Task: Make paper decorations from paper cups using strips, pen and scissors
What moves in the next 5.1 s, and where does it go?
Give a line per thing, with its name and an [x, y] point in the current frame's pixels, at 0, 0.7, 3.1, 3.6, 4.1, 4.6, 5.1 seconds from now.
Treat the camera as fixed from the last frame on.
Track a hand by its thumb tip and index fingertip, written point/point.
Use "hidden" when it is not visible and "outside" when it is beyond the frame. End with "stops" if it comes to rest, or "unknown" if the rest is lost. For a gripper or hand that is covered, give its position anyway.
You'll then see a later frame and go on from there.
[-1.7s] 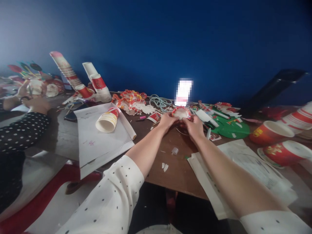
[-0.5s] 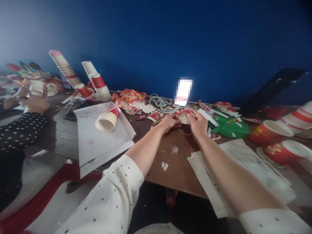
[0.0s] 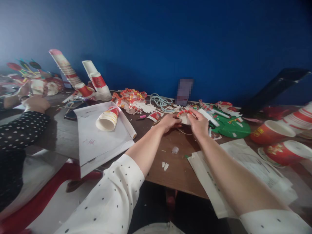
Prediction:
fan-shaped red and white paper decoration: [184, 117] [185, 115] [181, 117] [178, 120] [178, 123] [178, 121] [179, 120]
thin curved white cup rim strip: [184, 133] [184, 133] [184, 133] [191, 133] [193, 144] [192, 139] [192, 137]
left hand: [183, 121]/[182, 119] [181, 119]/[181, 118] [175, 119]/[175, 115] [172, 120]/[170, 116] [172, 123]/[171, 118] [173, 122]/[172, 116] [174, 121]/[172, 116]
right hand: [188, 114]/[189, 109] [192, 105]/[192, 102] [200, 112]/[194, 108] [196, 122]/[194, 117] [196, 129]/[192, 125] [192, 124]/[191, 123] [192, 124]/[190, 124]

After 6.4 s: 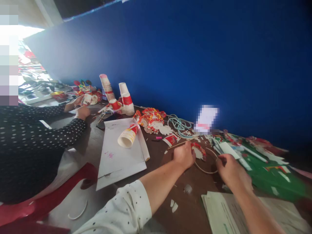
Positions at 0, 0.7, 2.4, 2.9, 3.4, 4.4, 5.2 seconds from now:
thin curved white cup rim strip: [214, 172] [218, 167] [207, 161] hidden hidden hidden hidden
left hand: [193, 150]/[190, 144] [193, 151]/[189, 144] [189, 162]/[194, 141] [190, 162]/[194, 142] [189, 159]/[195, 141] [187, 159]/[188, 148] [186, 156]/[185, 155]
right hand: [218, 157]/[218, 157] [225, 151]/[222, 154] [236, 156]/[248, 146] [207, 161]/[198, 154] [200, 163]/[191, 156] [201, 163]/[192, 156] [196, 163]/[189, 156]

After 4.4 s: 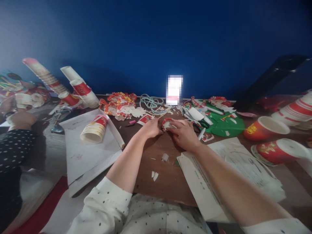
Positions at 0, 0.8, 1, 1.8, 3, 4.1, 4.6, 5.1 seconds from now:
left hand: [163, 133]/[162, 124] [161, 131]/[161, 130] [162, 131]/[162, 130] [155, 123]/[156, 120] [170, 128]/[170, 128] [170, 129]/[171, 127] [169, 130]/[171, 130] [170, 129]/[173, 126]
right hand: [174, 133]/[166, 129] [170, 134]/[164, 130] [169, 133]/[164, 130] [178, 124]/[179, 117] [182, 125]/[180, 117] [181, 125]/[178, 119] [181, 125]/[178, 119] [180, 129]/[175, 117]

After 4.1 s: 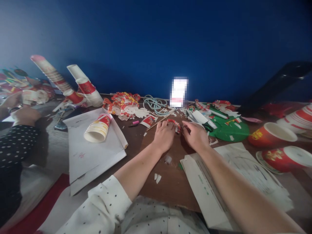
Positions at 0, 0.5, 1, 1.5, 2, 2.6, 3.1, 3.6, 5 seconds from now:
left hand: [174, 131]/[175, 129] [173, 132]/[175, 132] [174, 132]/[177, 128] [175, 131]/[176, 130] [174, 131]/[176, 129] [174, 131]/[176, 129] [156, 122]/[160, 114] [159, 120]/[161, 115] [169, 122]/[170, 118]
right hand: [185, 127]/[182, 122] [185, 127]/[182, 121] [184, 132]/[179, 119] [182, 132]/[177, 121] [182, 131]/[179, 119] [181, 132]/[179, 119] [185, 127]/[182, 116] [180, 131]/[172, 121] [181, 129]/[175, 119]

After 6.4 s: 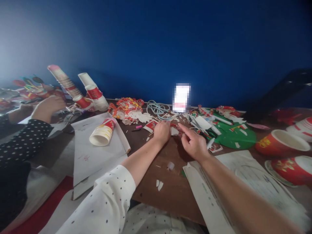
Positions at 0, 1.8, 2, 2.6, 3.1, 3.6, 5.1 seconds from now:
fan-shaped red and white paper decoration: [174, 129] [175, 123] [175, 123] hidden hidden hidden hidden
red and white cut paper cup panel: [151, 125] hidden [152, 125] [175, 125] [175, 127] [175, 125] [176, 124]
right hand: [185, 134]/[179, 123] [184, 137]/[176, 129] [183, 137]/[175, 129] [181, 131]/[180, 123] [180, 131]/[181, 132] [177, 132]/[177, 130] [180, 130]/[184, 136]

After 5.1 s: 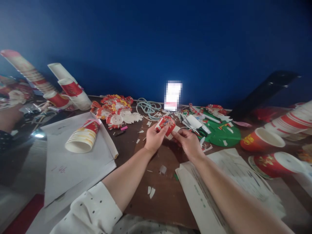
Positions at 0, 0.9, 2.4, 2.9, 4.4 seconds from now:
red and white cut paper cup panel: [168, 127] [164, 125] [164, 125] [164, 125] [160, 121]
black-handled scissors: hidden hidden [194, 122] [201, 121] [177, 139]
left hand: [169, 124]/[169, 124] [165, 124]/[164, 127] [165, 122]/[162, 124] [165, 121]/[161, 127] [164, 121]/[161, 124]
right hand: [172, 131]/[176, 138] [173, 132]/[171, 135] [193, 131]/[194, 122] [193, 121]/[195, 119] [167, 140]/[168, 133]

